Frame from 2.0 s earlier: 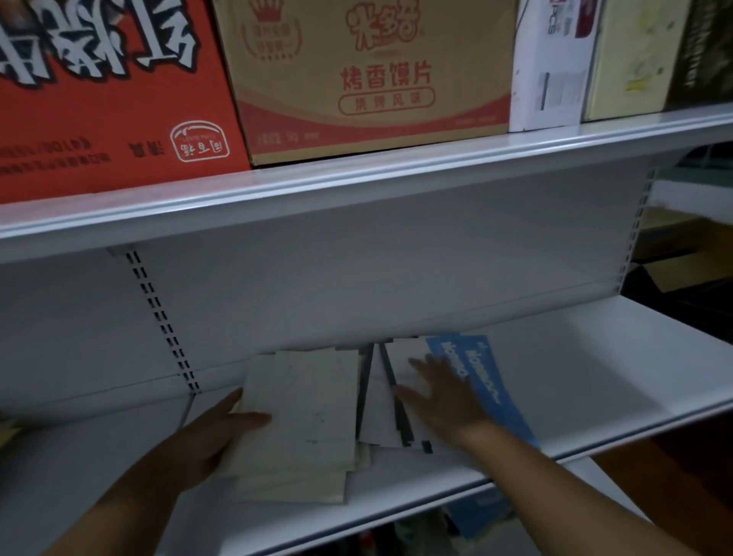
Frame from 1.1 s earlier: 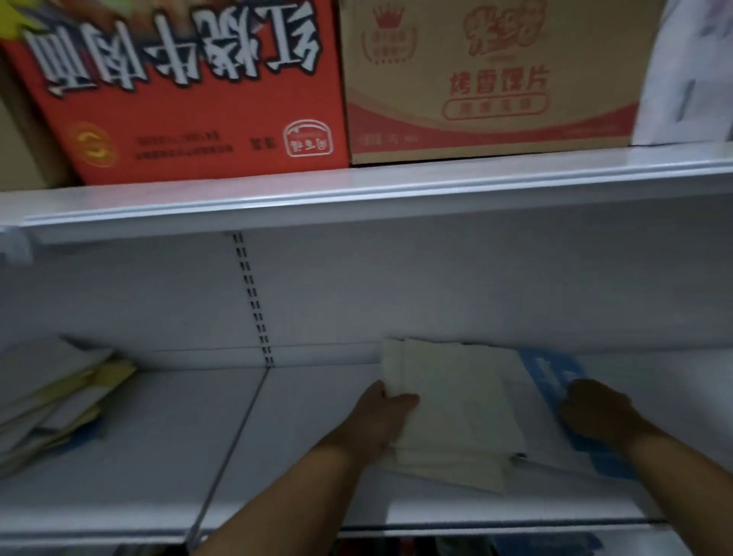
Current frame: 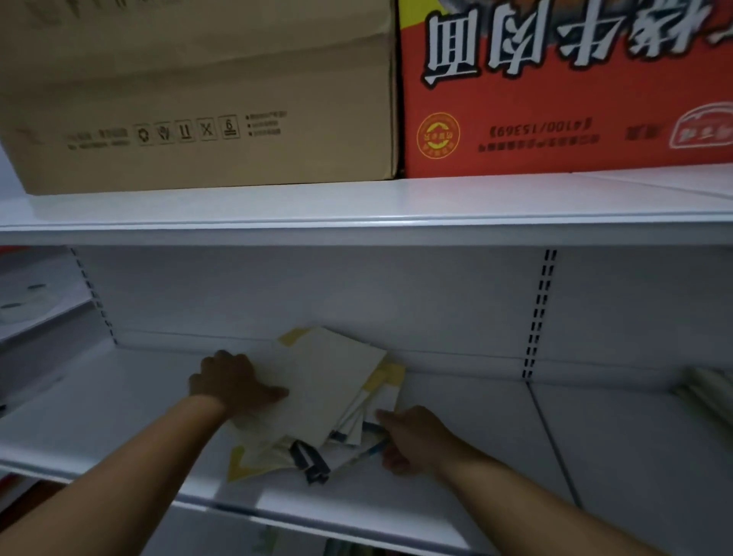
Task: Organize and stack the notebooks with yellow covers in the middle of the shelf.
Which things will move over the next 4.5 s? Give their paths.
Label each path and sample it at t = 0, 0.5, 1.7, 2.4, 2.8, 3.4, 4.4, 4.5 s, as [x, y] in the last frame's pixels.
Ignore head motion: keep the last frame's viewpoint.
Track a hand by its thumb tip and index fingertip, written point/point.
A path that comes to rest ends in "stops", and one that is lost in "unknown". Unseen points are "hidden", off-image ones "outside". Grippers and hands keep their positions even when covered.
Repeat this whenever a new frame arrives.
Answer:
plain cream notebook: [315, 384] [504, 424] [472, 420] [472, 420] [472, 420] [472, 420] [472, 420] hidden
yellow and white notebook: [361, 395] [361, 395] [630, 443] [610, 443] [610, 443] [610, 443] hidden hidden
plain cream notebook: hidden [258, 400] [258, 400] [328, 387] [456, 402] [472, 394] [414, 391] [414, 391]
yellow and white notebook: hidden hidden [394, 406] [394, 406] [394, 406] [394, 362] [593, 451] [600, 451]
left hand: [285, 388]/[246, 376] [464, 427]/[449, 405] [570, 472]/[589, 462] [338, 397]/[322, 391] [455, 467]/[467, 402] [379, 376]/[373, 362] [347, 388]/[325, 362] [341, 396]/[314, 375]
right hand: [374, 417]/[382, 445] [529, 447]/[542, 456] [644, 478]/[651, 483] [371, 428]/[368, 448] [476, 416]/[463, 410] [515, 409]/[497, 393] [594, 429]/[589, 410] [515, 423]/[507, 418]

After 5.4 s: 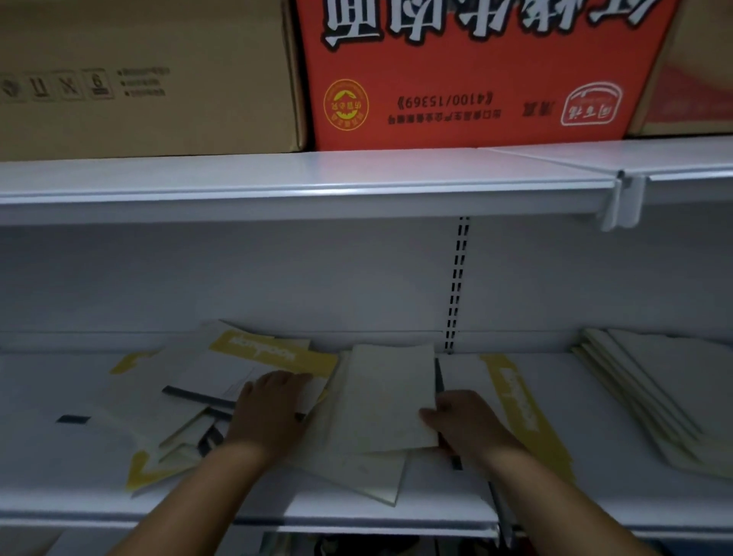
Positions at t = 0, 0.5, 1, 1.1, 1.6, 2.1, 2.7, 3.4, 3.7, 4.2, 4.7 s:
plain cream notebook: [384, 398] [372, 387] [398, 393] [401, 392] [384, 386] [384, 386] hidden hidden hidden hidden hidden
yellow and white notebook: [252, 369] [481, 398] [516, 403] [518, 401] [512, 412] [512, 412] [512, 412] [512, 412] [512, 412] hidden hidden
plain cream notebook: [155, 395] [155, 395] [155, 395] [155, 395] [195, 375] [241, 360] [388, 394] stops
yellow and white notebook: hidden [267, 389] [267, 389] [267, 389] [267, 389] [247, 383] [221, 374] [319, 366] [484, 360] [489, 413] [489, 413]
left hand: [317, 401]/[310, 366] [446, 437]/[468, 419] [416, 448]/[397, 406] [433, 443]/[402, 401] [182, 388]/[138, 376] [220, 375]/[215, 369] [289, 372]/[280, 362] [323, 423]/[343, 394] [455, 425]/[485, 422] [341, 382]/[338, 372] [179, 398]/[148, 384]
right hand: [420, 409]/[423, 425] [516, 414]/[508, 388] [478, 482]/[477, 410] [468, 462]/[471, 402] [297, 418]/[290, 425] [302, 378]/[295, 380] [399, 371]/[418, 348] [372, 374]/[375, 380] [524, 391]/[534, 391] [395, 376]/[392, 374] [239, 390]/[238, 392]

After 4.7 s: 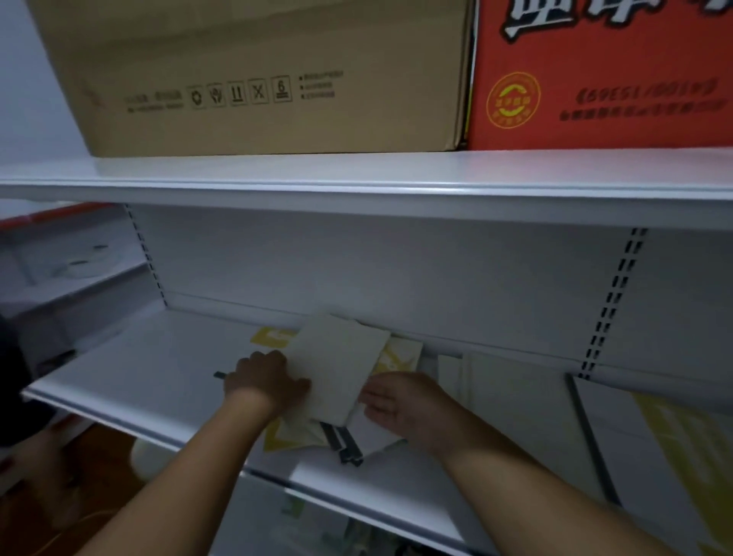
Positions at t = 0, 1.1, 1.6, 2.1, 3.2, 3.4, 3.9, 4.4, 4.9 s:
plain cream notebook: [330, 367] [507, 420] [511, 405] [511, 405] [511, 405] [511, 405] hidden hidden hidden
yellow and white notebook: [372, 424] [375, 394] [383, 392] [606, 416] [654, 465] [654, 465] [654, 465] [679, 474] [703, 477]
plain cream notebook: hidden [296, 368] [296, 368] [296, 368] [343, 397] [364, 405] [504, 414] [506, 418] [511, 417]
left hand: [308, 377]/[281, 358] [370, 387]/[367, 398] [354, 409]/[347, 398] [562, 430]/[576, 413] [325, 414]/[304, 386] [331, 407]/[330, 379] [471, 421]/[477, 398] [529, 501]/[508, 402] [532, 497]/[505, 401]
right hand: [363, 381]/[360, 383] [494, 397]/[495, 379] [435, 402]/[436, 391] [691, 463]/[705, 448] [365, 432]/[381, 414] [396, 440]/[389, 426] [600, 458]/[592, 429] [603, 524]/[591, 435] [625, 517]/[617, 440]

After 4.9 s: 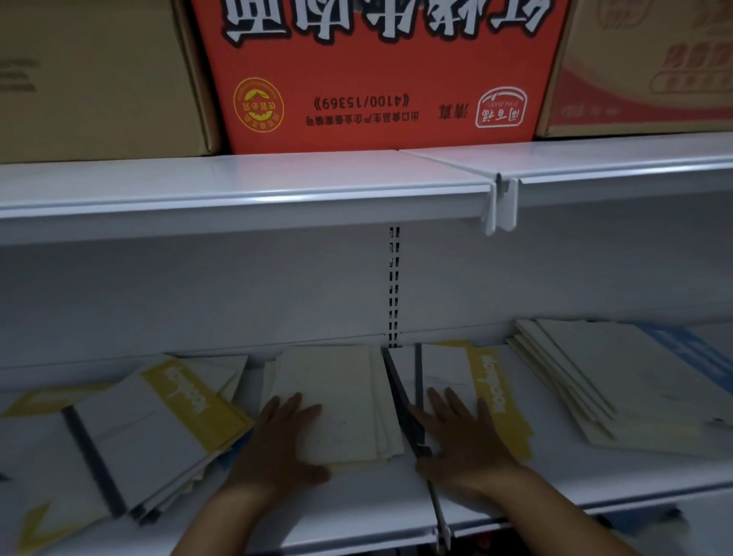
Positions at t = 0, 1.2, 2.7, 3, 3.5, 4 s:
yellow and white notebook: [155, 433] [103, 446] [435, 413] stops
plain cream notebook: hidden hidden [130, 432] [143, 416] [117, 441] [230, 404]
left hand: [338, 474]/[320, 391] [141, 473]/[113, 453] [275, 403]/[270, 392] [102, 443]/[84, 425] [76, 459]/[52, 447] [225, 419]/[216, 425]
right hand: [413, 456]/[407, 394] [218, 428]/[232, 427] [334, 403]/[336, 396] [193, 445]/[189, 458] [179, 442]/[173, 447] [318, 407]/[296, 394]

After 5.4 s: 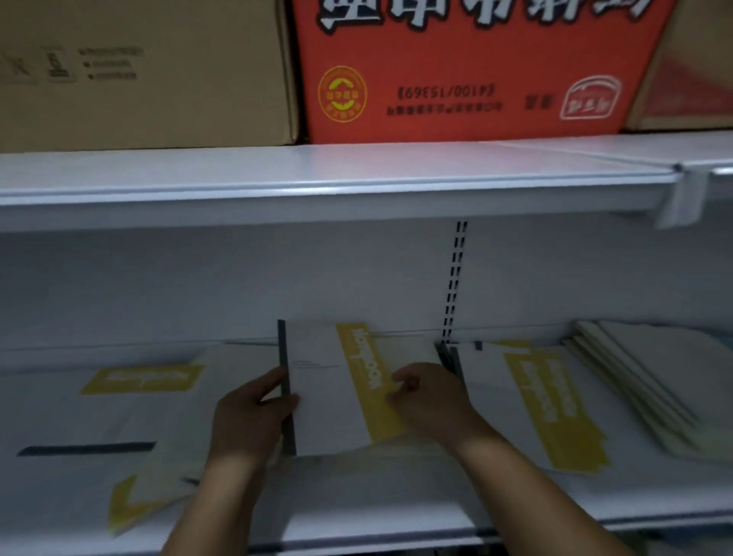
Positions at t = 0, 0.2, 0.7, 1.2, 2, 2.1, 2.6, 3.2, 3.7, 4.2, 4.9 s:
yellow and white notebook: [340, 387] [448, 381] [528, 400] [528, 400] [528, 400] [528, 400] [528, 400] [528, 400] hidden hidden hidden
plain cream notebook: [206, 418] [206, 418] [206, 418] [246, 408] [378, 391] [366, 385] stops
yellow and white notebook: [114, 410] [114, 410] [114, 410] [114, 410] [114, 410] [114, 410] [103, 413] [216, 372] [500, 383] [501, 413] [501, 413]
plain cream notebook: hidden hidden hidden hidden [216, 396] [216, 396] [216, 396] [216, 396] [216, 396] [216, 396] [191, 418]
left hand: [295, 398]/[286, 359] [405, 393]/[413, 356] [382, 401]/[372, 376] [207, 430]/[175, 403] [312, 390]/[306, 385] [272, 389]/[269, 382] [87, 451]/[76, 451] [195, 407]/[195, 380] [447, 397]/[447, 376] [244, 391]/[239, 378] [137, 412]/[133, 396]
right hand: [390, 390]/[388, 370] [499, 394]/[498, 379] [474, 388]/[467, 370] [267, 439]/[278, 425] [413, 385]/[417, 375] [371, 366]/[373, 359] [184, 381]/[212, 364] [273, 360]/[271, 344] [540, 395]/[534, 378] [363, 360]/[355, 355] [233, 416]/[227, 426]

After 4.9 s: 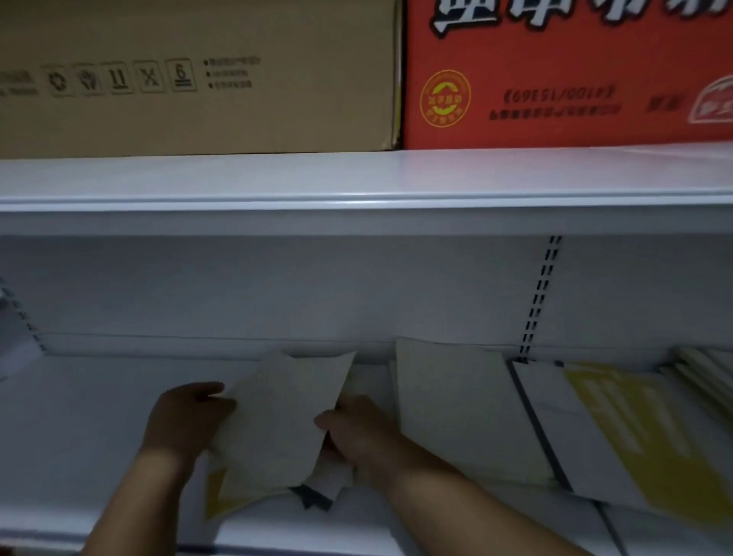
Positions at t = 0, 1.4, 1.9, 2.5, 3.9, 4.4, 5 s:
plain cream notebook: [281, 418] [471, 406] [471, 406] [471, 406] hidden hidden hidden
yellow and white notebook: [326, 476] [298, 432] [552, 392] [614, 435] stops
plain cream notebook: hidden hidden [312, 409] [312, 419] [450, 399] [466, 411] [466, 411]
yellow and white notebook: hidden hidden [244, 424] [244, 424] [313, 428] [286, 440] [400, 365]
left hand: [227, 407]/[221, 390] [262, 426]/[225, 408] [491, 384]/[494, 364] [322, 404]/[309, 392] [308, 403]/[294, 389] [225, 448]/[218, 442] [339, 388]/[344, 369]
right hand: [317, 420]/[309, 429] [340, 401]/[345, 402] [592, 399]/[589, 394] [383, 413]/[377, 435] [402, 379]/[402, 354] [302, 466]/[303, 429] [430, 372]/[422, 367]

